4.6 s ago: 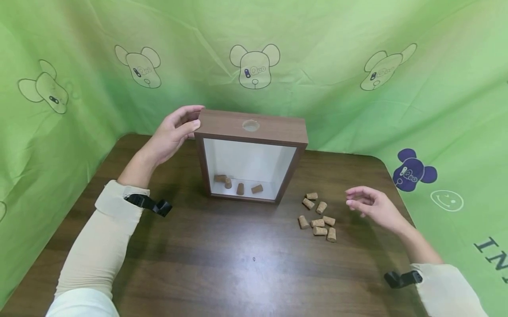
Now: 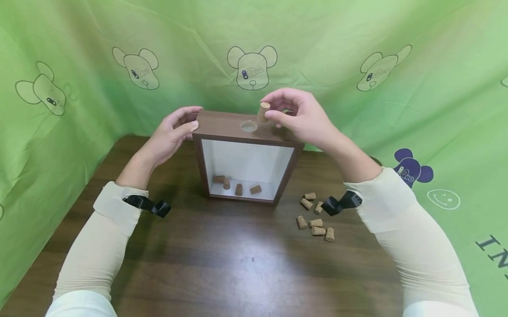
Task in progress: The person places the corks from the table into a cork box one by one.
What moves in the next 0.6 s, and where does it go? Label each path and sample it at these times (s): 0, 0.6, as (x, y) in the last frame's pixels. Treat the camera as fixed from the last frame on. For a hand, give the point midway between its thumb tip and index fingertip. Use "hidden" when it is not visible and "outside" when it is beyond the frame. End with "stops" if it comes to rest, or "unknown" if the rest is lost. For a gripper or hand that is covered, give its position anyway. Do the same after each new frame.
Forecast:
tan cork: (263, 113) (249, 120)
right hand: (278, 110) (264, 113)

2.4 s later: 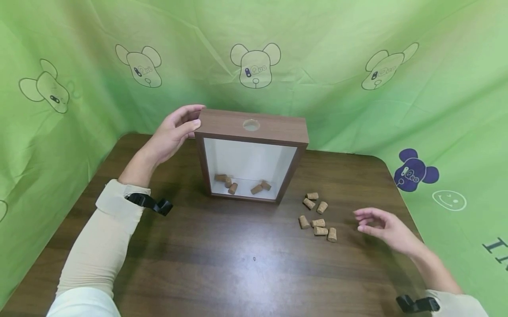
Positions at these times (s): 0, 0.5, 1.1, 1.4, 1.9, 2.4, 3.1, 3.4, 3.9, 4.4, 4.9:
tan cork: (332, 234) (332, 234) (329, 234) (328, 236) (337, 228) (347, 207) (350, 168) (348, 151) (332, 125) (300, 110) (273, 107)
right hand: (370, 222) (356, 230) (343, 231) (344, 235) (351, 227) (362, 207) (367, 168) (364, 151) (348, 125) (315, 110) (284, 105)

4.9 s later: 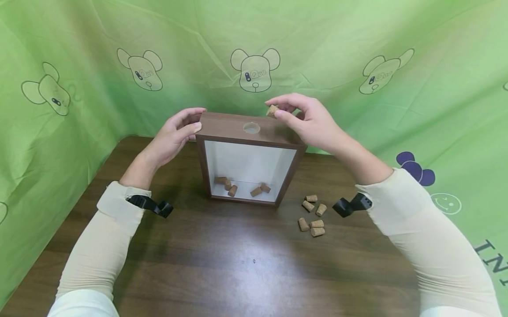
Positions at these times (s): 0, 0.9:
tan cork: (272, 111) (255, 115)
right hand: (284, 108) (267, 115)

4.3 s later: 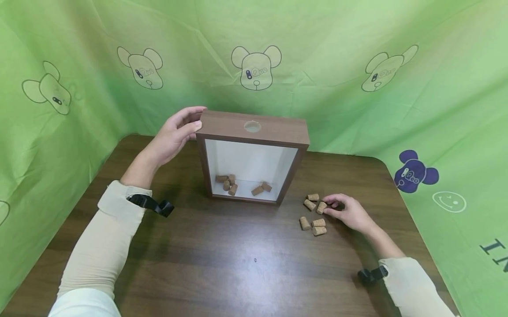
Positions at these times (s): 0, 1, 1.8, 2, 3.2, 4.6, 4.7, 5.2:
tan cork: (321, 208) (332, 203) (347, 165) (348, 156) (295, 115) (240, 183) stops
right hand: (337, 206) (347, 203) (362, 165) (363, 155) (307, 114) (296, 114) (306, 116) (348, 133)

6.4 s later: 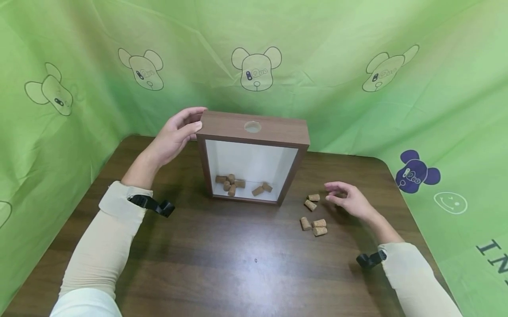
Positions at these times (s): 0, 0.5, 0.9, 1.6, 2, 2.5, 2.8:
tan cork: (314, 197) (314, 197) (314, 197) (325, 187) (337, 172) (343, 143) (332, 124)
right hand: (338, 192) (331, 195) (328, 196) (339, 186) (351, 171) (356, 141) (344, 122)

